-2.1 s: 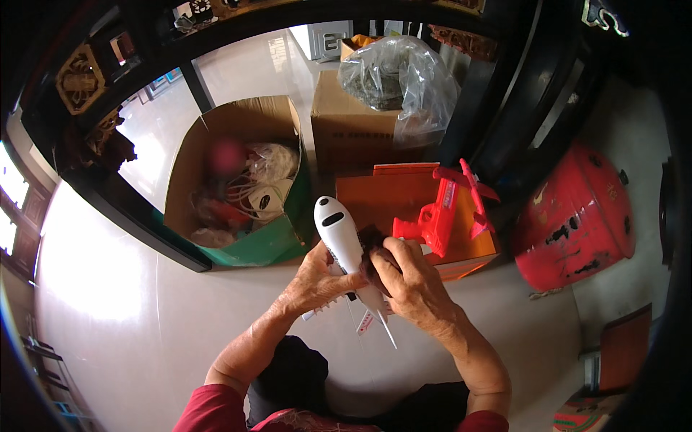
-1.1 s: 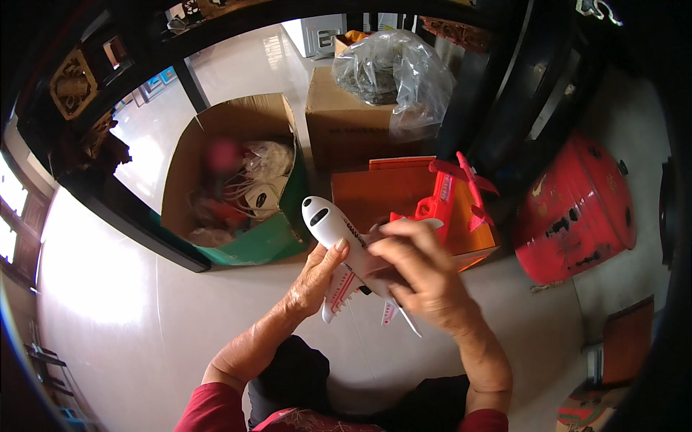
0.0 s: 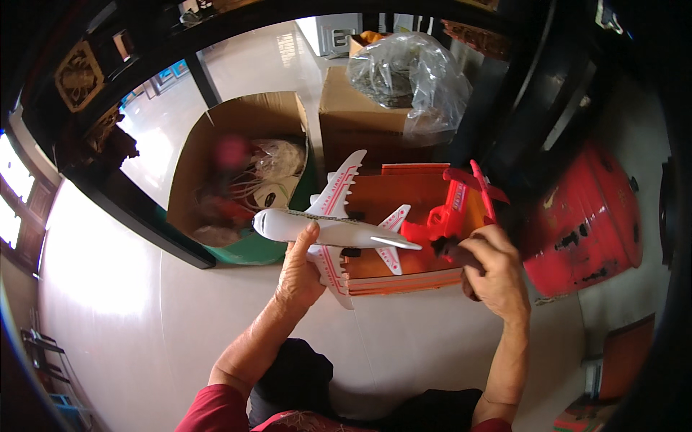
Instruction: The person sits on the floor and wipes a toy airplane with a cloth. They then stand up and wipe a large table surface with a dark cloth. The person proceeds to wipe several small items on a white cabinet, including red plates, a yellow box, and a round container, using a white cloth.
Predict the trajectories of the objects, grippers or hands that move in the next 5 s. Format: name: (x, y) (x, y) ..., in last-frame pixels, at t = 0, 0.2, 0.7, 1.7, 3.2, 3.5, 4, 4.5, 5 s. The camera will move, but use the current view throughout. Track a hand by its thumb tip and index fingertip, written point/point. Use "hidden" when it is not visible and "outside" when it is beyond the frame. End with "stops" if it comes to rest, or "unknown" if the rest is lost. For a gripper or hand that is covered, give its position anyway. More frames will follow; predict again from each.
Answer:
white toy airplane: (330, 231) (342, 233) (334, 225) (339, 229) (364, 270) (334, 270) (351, 279) (348, 274) (353, 277)
dark brown cloth: (458, 257) (393, 258) (382, 259) (333, 271) (401, 261) (360, 274) (361, 258) (361, 280) (394, 249)
left hand: (306, 221)/(329, 218) (315, 221)/(355, 221) (293, 215)/(341, 216) (297, 220)/(350, 223) (344, 237)/(360, 232) (317, 221)/(358, 234) (360, 256)/(371, 248) (340, 235)/(362, 242) (337, 237)/(378, 233)
right hand: (463, 264)/(461, 247) (396, 270)/(397, 251) (389, 262)/(386, 250) (347, 281)/(341, 256) (390, 259)/(384, 248) (368, 305)/(361, 290) (366, 255)/(372, 232) (368, 285)/(357, 263) (382, 245)/(390, 221)

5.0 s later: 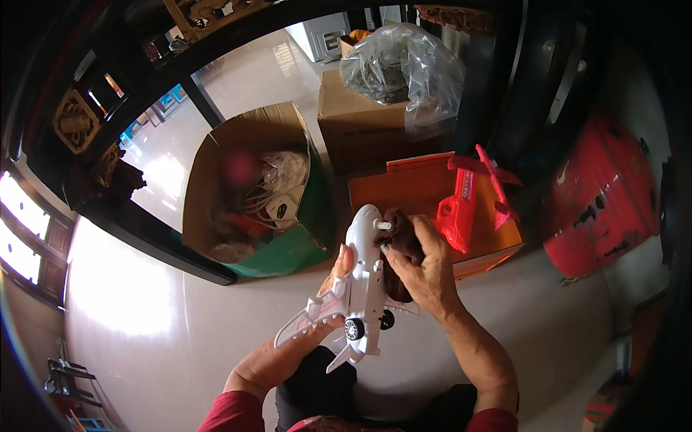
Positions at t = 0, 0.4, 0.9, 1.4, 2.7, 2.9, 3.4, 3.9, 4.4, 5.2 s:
white toy airplane: (362, 281) (354, 274) (345, 273) (349, 280) (338, 277) (332, 275) (318, 271) (341, 274) (334, 270) (335, 264)
dark brown cloth: (399, 248) (384, 260) (380, 287) (383, 267) (386, 264) (445, 277) (414, 286) (400, 288) (367, 306) (380, 344)
left hand: (340, 243)/(384, 233) (319, 231)/(374, 227) (315, 231)/(360, 227) (313, 236)/(369, 232) (300, 230)/(354, 228) (295, 231)/(350, 223) (280, 227)/(332, 219) (306, 230)/(357, 227) (299, 226)/(342, 229) (309, 225)/(335, 227)
right hand: (386, 246)/(392, 221) (384, 266)/(380, 244) (378, 296)/(379, 279) (382, 271)/(371, 255) (424, 282)/(409, 270) (431, 268)/(420, 250) (412, 299)/(407, 284) (395, 289)/(384, 265) (372, 319)/(357, 300) (381, 355)/(380, 340)

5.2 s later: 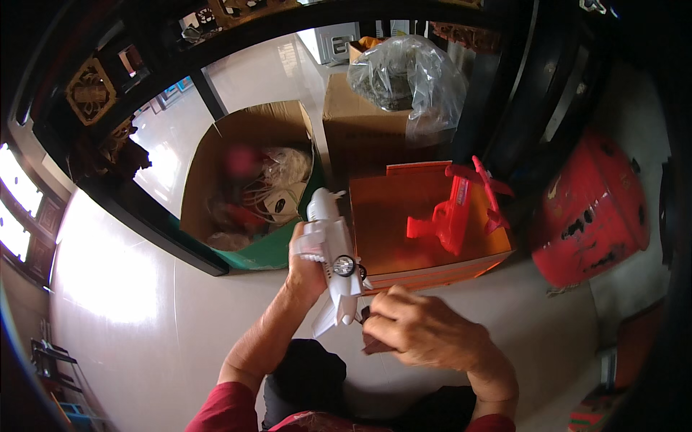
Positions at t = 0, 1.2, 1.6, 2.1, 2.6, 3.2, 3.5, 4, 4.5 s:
white toy airplane: (336, 254) (392, 190) stops
dark brown cloth: (376, 333) (435, 277) (413, 280) (394, 291) (389, 296) (383, 287) (383, 282) (388, 284) (381, 281)
teal perforated toy with plastic bag: hidden (252, 237) (252, 237) (260, 246) (265, 253) (238, 232) (224, 225) (229, 211) (228, 195)
left hand: (312, 217)/(336, 221) (385, 168)/(367, 168) (251, 224)/(250, 216) (283, 259)/(289, 243) (274, 256)/(277, 244) (252, 242)/(262, 220) (235, 231)/(248, 215) (239, 199)/(243, 197) (233, 176)/(245, 170)
right hand: (376, 344)/(376, 328) (448, 291)/(435, 271) (427, 291)/(413, 273) (408, 308)/(393, 289) (404, 312)/(388, 293) (398, 300)/(382, 282) (400, 295)/(380, 275) (401, 296)/(385, 276) (396, 291)/(378, 273)

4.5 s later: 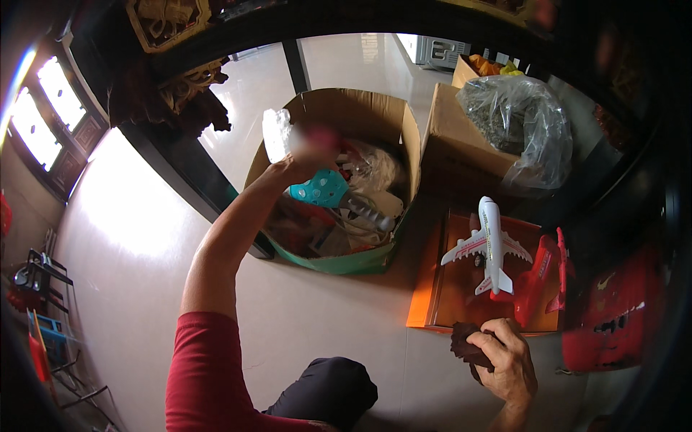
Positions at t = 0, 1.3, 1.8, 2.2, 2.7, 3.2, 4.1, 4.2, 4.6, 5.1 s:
white toy airplane: (491, 243) (491, 243) (491, 243) (491, 243) (491, 243) (491, 243) (484, 240) (486, 242) (467, 235) (459, 222)
dark brown cloth: (469, 346) (453, 336) (443, 341) (441, 341) (420, 357) (425, 369) (529, 349) (529, 350) (525, 343) (521, 334)
flat orange box: (489, 274) (489, 274) (489, 274) (489, 274) (489, 274) (489, 274) (496, 288) (498, 289) (493, 286) (486, 279)
red toy airplane launcher gun: (538, 275) (538, 275) (538, 275) (538, 275) (538, 275) (538, 275) (536, 280) (537, 283) (534, 276) (525, 271)
green open cardboard box: (332, 181) (332, 181) (332, 181) (332, 181) (338, 182) (342, 164) (361, 164) stops
teal perforated toy with plastic bag: (316, 186) (310, 168) (326, 209) (332, 168) stops
left hand: (322, 162)/(338, 160) (317, 157)/(328, 156) (335, 197)/(337, 195) (337, 239)/(323, 253) (326, 275)/(311, 262) (326, 236)/(318, 228) (451, 302)/(442, 273) (449, 303)/(440, 274) (441, 302)/(428, 275) (436, 289)/(427, 269)
right hand: (476, 357)/(474, 340) (460, 351)/(457, 330) (450, 353)/(446, 337) (446, 351)/(443, 337) (430, 369)/(422, 358) (434, 381)/(428, 369) (538, 332)/(561, 312) (538, 335)/(560, 316) (535, 326)/(555, 306) (531, 319)/(550, 299)

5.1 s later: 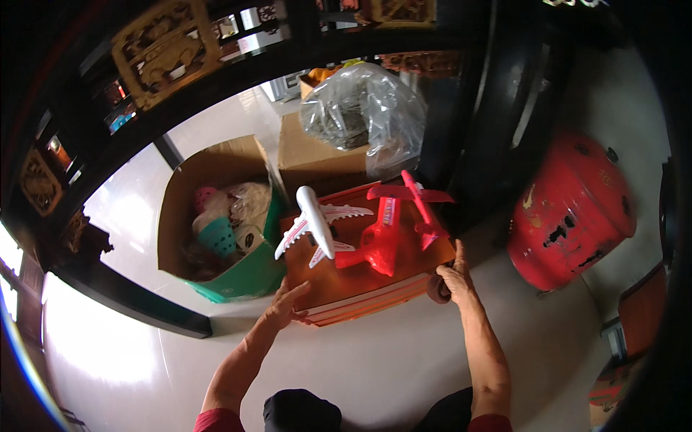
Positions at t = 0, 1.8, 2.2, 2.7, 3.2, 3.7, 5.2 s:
dark brown cloth: (439, 287) hidden hidden hidden outside outside (85, 40)
flat orange box: (368, 257) (375, 270) stops
left hand: (307, 284)/(300, 272) outside unknown

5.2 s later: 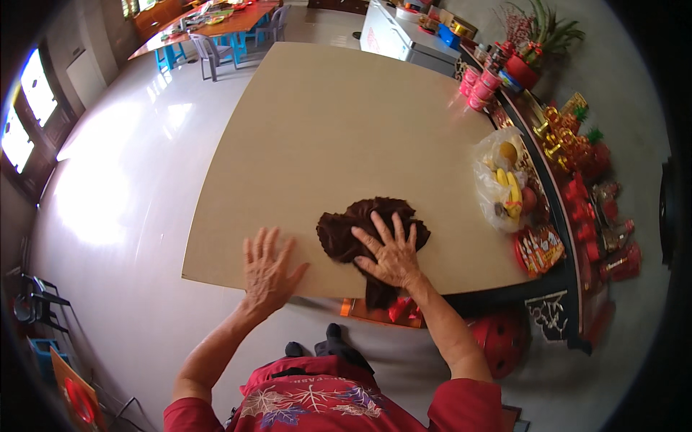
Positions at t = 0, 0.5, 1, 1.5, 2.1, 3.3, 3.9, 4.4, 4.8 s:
dark brown cloth: (373, 238) (373, 149) (339, 197) (335, 258) (276, 146) (281, 267) (331, 244) (260, 165) (245, 167)
left hand: (303, 267)/(295, 241) (281, 265)/(269, 237) (283, 256)/(269, 232) (246, 254)/(226, 230) (254, 263)/(233, 235) (234, 257)/(208, 235) (239, 255)/(207, 233) (244, 268)/(206, 241) (232, 256)/(195, 234)
right hand: (357, 262)/(356, 231) (363, 154)/(364, 135) (329, 218)/(321, 195) (333, 295)/(319, 270) (262, 150)/(262, 128) (299, 288)/(278, 271) (332, 278)/(314, 249) (254, 171)/(240, 152) (227, 185)/(223, 170)

